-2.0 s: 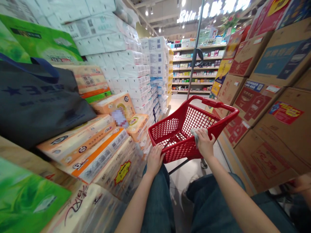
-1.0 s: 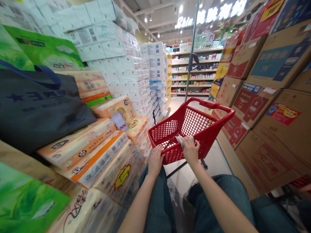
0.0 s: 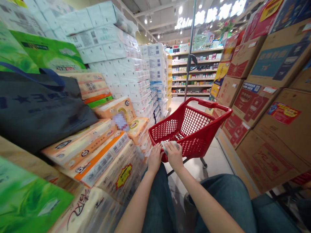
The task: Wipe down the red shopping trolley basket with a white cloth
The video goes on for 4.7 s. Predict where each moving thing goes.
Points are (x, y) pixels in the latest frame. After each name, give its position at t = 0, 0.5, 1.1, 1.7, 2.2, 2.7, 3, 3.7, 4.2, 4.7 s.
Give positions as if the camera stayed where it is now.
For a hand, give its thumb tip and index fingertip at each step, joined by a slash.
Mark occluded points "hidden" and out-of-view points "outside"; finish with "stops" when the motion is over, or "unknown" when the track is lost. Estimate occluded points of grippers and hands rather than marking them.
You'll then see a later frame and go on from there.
white cloth: (165, 147) (189, 136) (174, 147) (166, 149) (183, 138) (185, 140) (178, 142) (181, 141) (186, 140) (170, 149)
left hand: (162, 151)/(163, 146) (166, 152)/(167, 148) (166, 154)/(166, 149) (165, 153)/(166, 147) (167, 152)/(168, 148) (168, 152)/(168, 148) (168, 152)/(169, 148) (168, 153)/(169, 149) (168, 153)/(168, 149) (167, 153)/(168, 146)
right hand: (169, 150)/(165, 144) (193, 137)/(188, 134) (179, 147)/(174, 142) (168, 152)/(164, 147) (187, 140)/(182, 136) (189, 140)/(183, 136) (181, 144)/(177, 140) (185, 143)/(181, 137) (191, 140)/(185, 136) (172, 152)/(168, 146)

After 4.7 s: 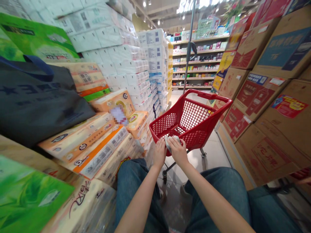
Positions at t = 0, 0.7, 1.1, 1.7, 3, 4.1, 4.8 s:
white cloth: (169, 142) (169, 142) (189, 131) (179, 137) (185, 129) (172, 136) (172, 136)
right hand: (171, 146)/(167, 140) (173, 145)/(168, 139) (194, 132)/(188, 128) (184, 138)/(179, 133) (187, 129)/(184, 126) (176, 138)/(172, 133) (175, 138)/(171, 133)

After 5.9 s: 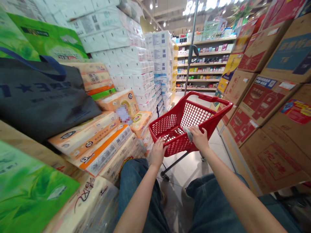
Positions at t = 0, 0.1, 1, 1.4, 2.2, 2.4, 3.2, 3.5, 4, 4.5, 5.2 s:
white cloth: (188, 133) (189, 131) (169, 142) (189, 133) (184, 137) (172, 146) (174, 146) (191, 135) (182, 143) (173, 148) (173, 147)
left hand: (167, 146)/(166, 142) (167, 146)/(167, 142) (167, 147)/(167, 140) (168, 148)/(168, 140) (170, 150)/(171, 143) (170, 150)/(170, 143) (171, 151)/(171, 145) stops
right hand: (191, 134)/(186, 130) (193, 133)/(188, 129) (172, 145)/(168, 139) (193, 135)/(187, 130) (189, 140)/(184, 134) (176, 149)/(170, 143) (180, 147)/(175, 141) (194, 138)/(190, 132) (186, 142)/(183, 138) (174, 151)/(171, 146) (175, 150)/(172, 145)

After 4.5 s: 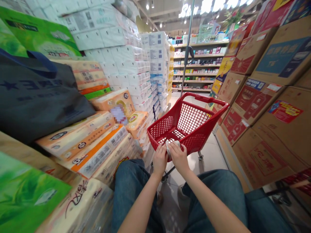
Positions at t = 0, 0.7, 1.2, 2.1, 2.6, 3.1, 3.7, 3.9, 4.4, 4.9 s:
white cloth: (169, 148) (169, 146) (183, 137) (170, 148) (182, 138) (189, 136) (183, 141) (190, 135) (188, 139) (173, 150)
right hand: (170, 150)/(167, 145) (171, 150)/(168, 144) (185, 139)/(182, 135) (173, 151)/(169, 145) (185, 141)/(182, 137) (193, 136)/(189, 132) (187, 141)/(183, 137) (192, 137)/(188, 133) (191, 139)/(187, 135) (177, 150)/(172, 145)

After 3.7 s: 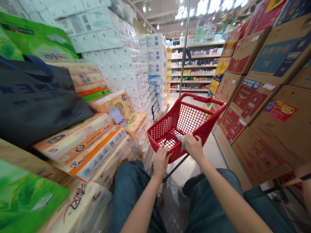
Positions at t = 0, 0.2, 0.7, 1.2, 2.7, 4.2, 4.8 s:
white cloth: (182, 141) (188, 135) (186, 139) (172, 150) (181, 142) (182, 143) (175, 147)
right hand: (185, 141)/(181, 137) (190, 137)/(187, 133) (190, 139)/(185, 135) (175, 151)/(171, 146) (186, 143)/(181, 138) (186, 144)/(181, 139) (180, 147)/(175, 143)

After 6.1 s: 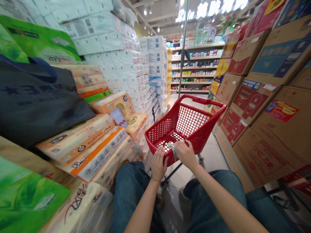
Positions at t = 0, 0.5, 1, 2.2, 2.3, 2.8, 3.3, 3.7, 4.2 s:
red shopping trolley: (181, 130) (181, 130) (178, 131) (176, 132) stops
white cloth: (174, 150) (179, 139) (181, 140) (190, 132) (180, 138) (207, 121) (193, 133) (186, 134) (208, 124)
left hand: (165, 157)/(165, 148) (159, 151)/(157, 146) (174, 146)/(174, 138) (177, 150)/(178, 141) stops
right hand: (178, 148)/(173, 145) (182, 139)/(179, 136) (185, 140)/(180, 135) (194, 134)/(190, 129) (184, 140)/(181, 136) (210, 124)/(206, 120) (198, 135)/(192, 129) (190, 138)/(186, 132) (211, 125)/(207, 120)

